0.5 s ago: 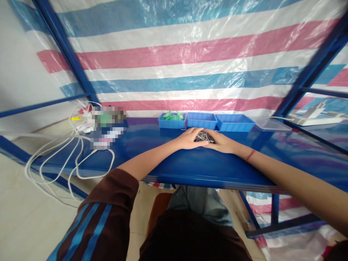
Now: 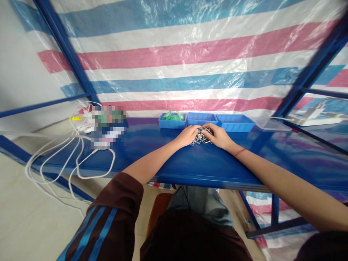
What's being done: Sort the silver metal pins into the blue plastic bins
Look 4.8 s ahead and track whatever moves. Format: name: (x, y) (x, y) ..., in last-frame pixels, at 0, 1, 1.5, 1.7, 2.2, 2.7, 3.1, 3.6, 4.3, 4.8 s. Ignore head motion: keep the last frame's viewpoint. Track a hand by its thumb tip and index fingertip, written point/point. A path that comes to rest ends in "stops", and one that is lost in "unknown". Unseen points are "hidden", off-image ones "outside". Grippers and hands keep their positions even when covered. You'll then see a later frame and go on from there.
pile of silver metal pins: (202, 137) (206, 140) (207, 139) (206, 139) (207, 140) (207, 139) (206, 140) (203, 138) (193, 138) (202, 139)
left hand: (198, 130)/(202, 128) (201, 134)/(201, 134) (201, 133)/(204, 130) (206, 142)/(207, 134) (203, 139)/(205, 136) (204, 140)/(205, 134) (200, 136)/(203, 136) (196, 131)/(202, 128) (189, 129)/(194, 128) (200, 129)/(202, 125)
right hand: (202, 132)/(201, 128) (207, 130)/(206, 131) (211, 132)/(209, 133) (211, 139)/(209, 138) (208, 140)/(206, 141) (212, 141)/(207, 139) (212, 136)/(206, 136) (212, 134)/(207, 134) (197, 142)/(194, 140) (202, 129)/(200, 130)

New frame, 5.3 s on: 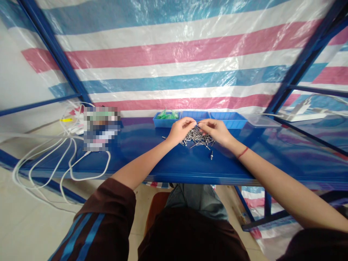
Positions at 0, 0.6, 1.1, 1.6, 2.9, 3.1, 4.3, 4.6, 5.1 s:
pile of silver metal pins: (197, 138) (197, 138) (197, 138) (197, 138) (203, 134) (201, 135) (192, 137) (195, 140) (198, 139)
silver metal pin: (198, 125) (201, 111) hidden hidden hidden hidden hidden hidden hidden
left hand: (195, 124)/(195, 123) (175, 119)/(178, 117) (174, 121)/(176, 120) (174, 120)/(177, 121) (177, 114)/(181, 112) (178, 114)/(182, 114) (183, 119)/(188, 124) (184, 119)/(189, 124) (190, 128)/(192, 128)
right hand: (198, 126)/(197, 127) (198, 113)/(198, 113) (198, 121)/(192, 121) (197, 121)/(192, 121) (177, 140)/(172, 139) (170, 147)/(166, 148) (200, 141)/(200, 140) (191, 132)/(188, 134) (195, 128)/(193, 129)

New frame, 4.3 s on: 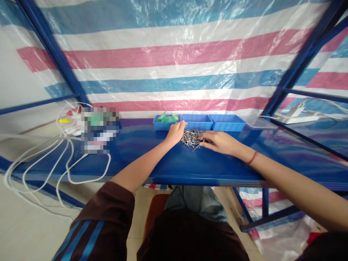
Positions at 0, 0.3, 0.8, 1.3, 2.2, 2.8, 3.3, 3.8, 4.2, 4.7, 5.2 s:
pile of silver metal pins: (192, 138) (196, 141) (200, 141) stops
silver metal pin: hidden hidden (192, 129) (193, 127) (206, 117) hidden hidden hidden hidden hidden hidden
silver metal pin: hidden hidden hidden hidden hidden hidden hidden (192, 123) (195, 124) (194, 122) (203, 118)
left hand: (183, 121)/(188, 125) (184, 121)/(188, 125) (190, 129)/(192, 130) (195, 130)/(194, 130) (186, 133)/(190, 132) (189, 135)/(189, 136) (190, 134)/(190, 136) (192, 124)/(192, 123) (196, 126)/(199, 128) (193, 124)/(192, 124) (196, 137)/(195, 134)
right hand: (200, 143)/(200, 142) (191, 134)/(187, 135) (195, 130)/(193, 131) (193, 124)/(192, 126) (205, 118)/(204, 118) (197, 127)/(195, 131) (195, 129)/(194, 133) (192, 124)/(192, 126) (194, 122)/(195, 125) (195, 122)/(193, 123) (204, 117)/(204, 118)

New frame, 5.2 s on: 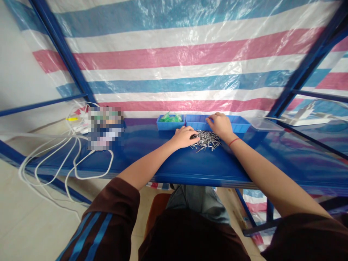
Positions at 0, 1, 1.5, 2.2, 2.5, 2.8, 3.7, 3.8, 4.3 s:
silver metal pin: hidden hidden hidden hidden (194, 131) (195, 128) (203, 117) (207, 115) hidden
left hand: (200, 138)/(199, 134) (190, 136)/(194, 136) (188, 134)/(191, 134) (189, 131)/(191, 128) (194, 129)/(195, 124) (195, 126)/(194, 124) (191, 128)/(192, 126) (190, 132)/(190, 131) (186, 132)/(189, 134)
right hand: (207, 118)/(208, 119) (201, 128)/(199, 130) (200, 129)/(198, 132) (199, 132)/(197, 134) (193, 133)/(197, 136) (193, 129)/(195, 134) (202, 117)/(203, 121) (205, 116)/(206, 118) (207, 121)/(205, 119)

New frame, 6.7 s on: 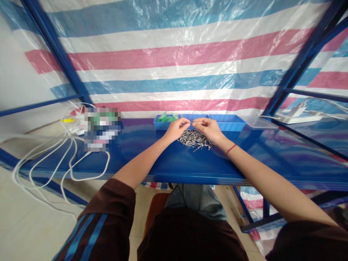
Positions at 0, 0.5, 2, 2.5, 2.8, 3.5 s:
left hand: (189, 125)/(190, 124) (188, 123)/(190, 125) (186, 133)/(186, 135) (193, 124)/(192, 123) (194, 126)/(195, 127) (193, 124)/(192, 124)

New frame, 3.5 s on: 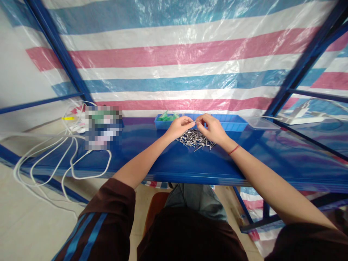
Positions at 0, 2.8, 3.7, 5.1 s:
right hand: (197, 123)/(195, 124) (193, 138)/(193, 139) (195, 123)/(194, 123) (192, 127)/(191, 127)

